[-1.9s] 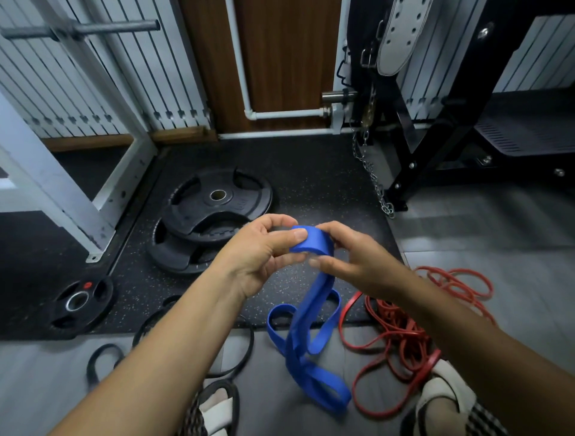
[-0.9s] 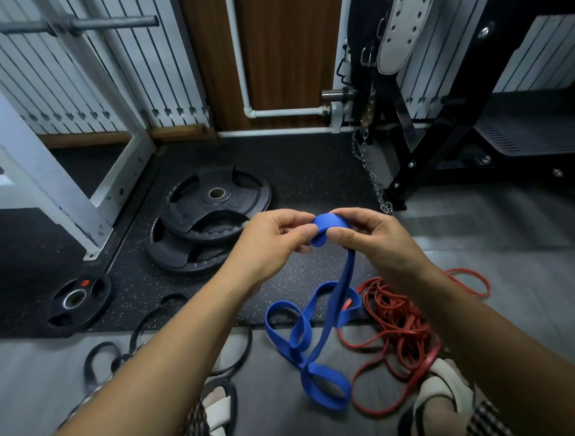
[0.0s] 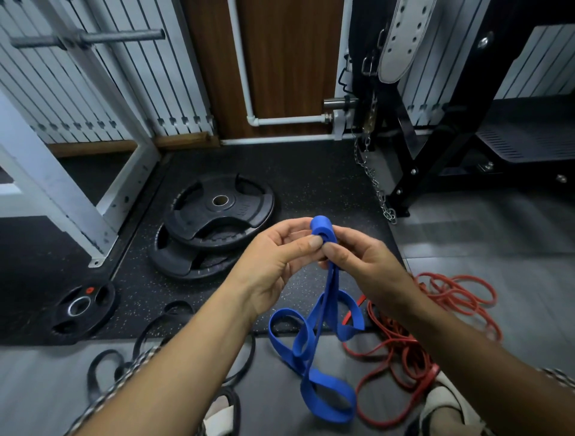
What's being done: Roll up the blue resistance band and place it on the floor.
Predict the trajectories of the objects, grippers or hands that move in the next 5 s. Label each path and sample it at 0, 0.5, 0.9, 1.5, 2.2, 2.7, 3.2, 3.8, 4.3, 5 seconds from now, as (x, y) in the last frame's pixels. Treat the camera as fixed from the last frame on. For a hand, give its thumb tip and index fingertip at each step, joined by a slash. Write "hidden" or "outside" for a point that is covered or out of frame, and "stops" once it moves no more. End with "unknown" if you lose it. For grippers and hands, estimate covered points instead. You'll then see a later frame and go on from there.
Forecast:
blue resistance band: (324, 231) (330, 243) (337, 247) (338, 242) (320, 224) (317, 224) (318, 236) (319, 213) (320, 220) (317, 211)
left hand: (321, 242)/(324, 220) (319, 237)/(325, 238) (320, 246)/(325, 234) (333, 260)/(330, 236) (318, 241)/(311, 220) (319, 229)/(318, 207) (307, 252)/(310, 212) (311, 228)/(307, 204) (318, 236)/(312, 213) (309, 223)/(308, 196)
right hand: (321, 248)/(312, 227) (317, 255)/(317, 224) (322, 254)/(324, 237) (323, 249)/(318, 230) (319, 244)/(312, 227) (317, 250)/(316, 219) (314, 248)/(310, 227) (328, 228)/(324, 200) (322, 224)/(318, 202) (321, 232)/(316, 205)

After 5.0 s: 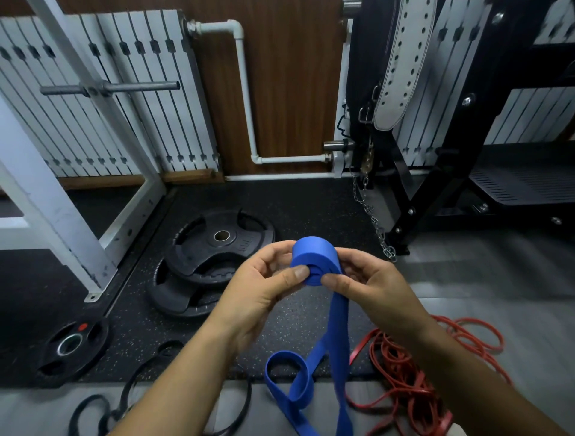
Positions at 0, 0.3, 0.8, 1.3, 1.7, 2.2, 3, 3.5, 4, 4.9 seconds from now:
blue resistance band: (316, 261) (311, 282) (316, 255) (312, 280) (312, 261) (314, 263) (312, 264) (314, 286) (309, 263) (308, 283)
left hand: (309, 273)/(308, 245) (311, 290)/(316, 261) (302, 260)/(310, 238) (318, 297)/(318, 260) (307, 269)/(309, 245) (306, 274)/(305, 244) (308, 275)/(304, 246) (316, 301)/(319, 266) (306, 275)/(301, 246) (311, 287)/(308, 256)
right hand: (320, 281)/(316, 254) (308, 296)/(307, 269) (322, 267)/(315, 243) (310, 289)/(307, 264) (318, 275)/(314, 248) (319, 271)/(314, 242) (315, 275)/(315, 245) (309, 294)/(308, 266) (321, 276)/(314, 248) (308, 289)/(306, 261)

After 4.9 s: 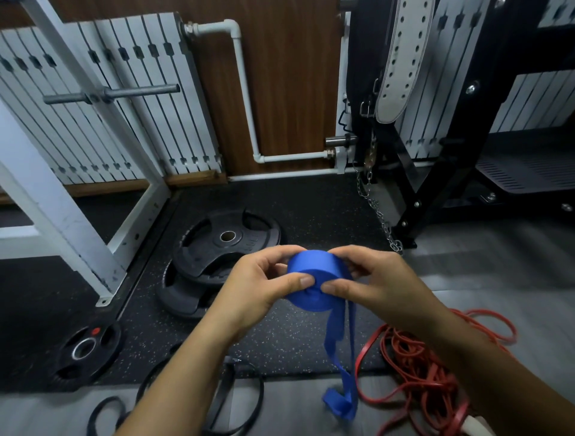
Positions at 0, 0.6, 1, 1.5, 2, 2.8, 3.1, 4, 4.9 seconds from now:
blue resistance band: (317, 280) (314, 263) (310, 258) (306, 266) (314, 282) (307, 273) (266, 237) (149, 225) (163, 215)
left hand: (321, 284)/(316, 253) (313, 266)/(305, 235) (297, 255)/(298, 246) (299, 255)/(303, 238) (313, 292)/(306, 252) (311, 262)/(310, 243) (262, 220)/(257, 204) (130, 199)/(127, 201) (142, 192)/(138, 193)
right hand: (317, 286)/(314, 258) (324, 274)/(318, 251) (328, 278)/(320, 252) (327, 280)/(318, 253) (324, 290)/(320, 269) (318, 282)/(313, 258) (326, 339)/(322, 283) (358, 343)/(360, 327) (385, 295)/(391, 287)

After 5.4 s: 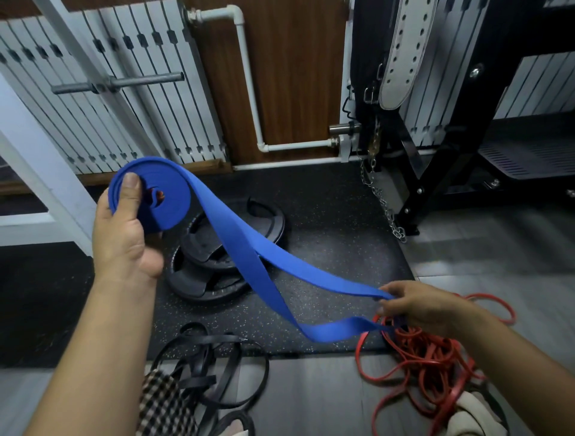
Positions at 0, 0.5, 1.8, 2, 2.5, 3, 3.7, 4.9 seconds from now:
blue resistance band: (153, 195) (148, 196) (129, 207) (140, 209) (141, 214) (138, 225) (292, 266) (295, 228)
left hand: (133, 171)/(131, 175) (132, 172)/(126, 174) (112, 184)/(112, 195) (123, 187)/(121, 201) (126, 192)/(124, 203) (125, 199)/(120, 216) (307, 268)/(308, 242) (290, 202)/(285, 198)
right hand: (370, 322)/(371, 308) (372, 277)/(367, 272) (378, 322)/(358, 298) (354, 296)/(361, 281) (394, 252)/(393, 250) (422, 255)/(430, 265) (305, 297)/(303, 240) (324, 220)/(300, 216)

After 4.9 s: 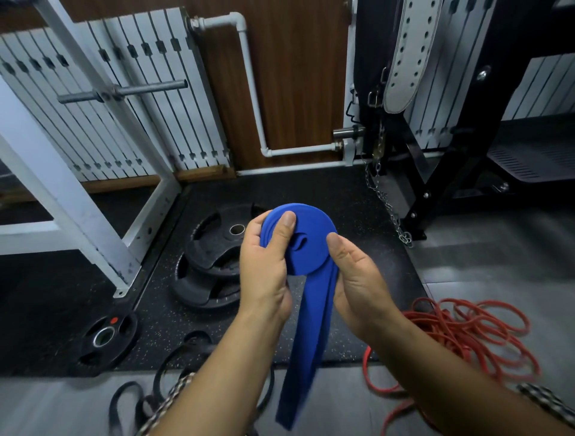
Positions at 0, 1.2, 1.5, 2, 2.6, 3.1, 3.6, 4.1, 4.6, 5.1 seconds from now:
blue resistance band: (299, 240) (307, 255) (321, 278) (321, 236) (320, 259) (315, 256) (333, 269) (327, 249) (326, 285) (339, 272)
left hand: (295, 214)/(289, 210) (290, 215)/(299, 227) (325, 281)/(325, 254) (310, 233)/(308, 217) (330, 251)/(316, 231) (303, 237)/(310, 231) (337, 263)/(327, 240) (314, 239)/(317, 232) (332, 258)/(322, 253) (342, 251)/(335, 241)
right hand: (330, 233)/(305, 227) (319, 251)/(309, 242) (328, 273)/(324, 260) (338, 241)/(332, 225) (340, 258)/(331, 236) (342, 240)/(326, 232) (346, 239)/(335, 228) (353, 238)/(338, 232) (336, 272)/(332, 256) (353, 253)/(347, 240)

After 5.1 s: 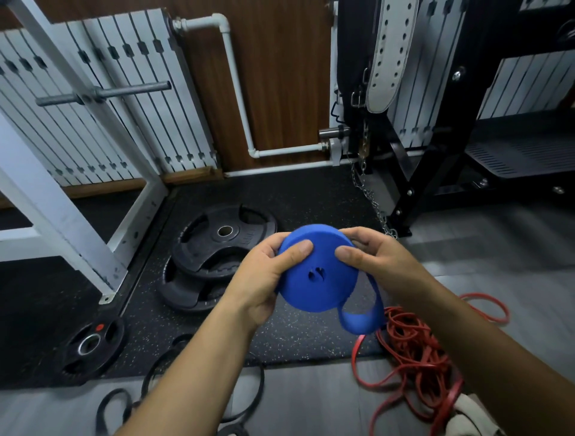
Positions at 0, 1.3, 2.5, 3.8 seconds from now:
blue resistance band: (317, 269) (299, 278) (295, 382) (283, 383)
left hand: (319, 248)/(315, 239) (282, 258)/(284, 256) (296, 376)/(274, 372) (285, 379)/(268, 360)
right hand: (330, 250)/(325, 237) (337, 260)/(322, 253) (305, 372)/(308, 365) (296, 357)/(303, 362)

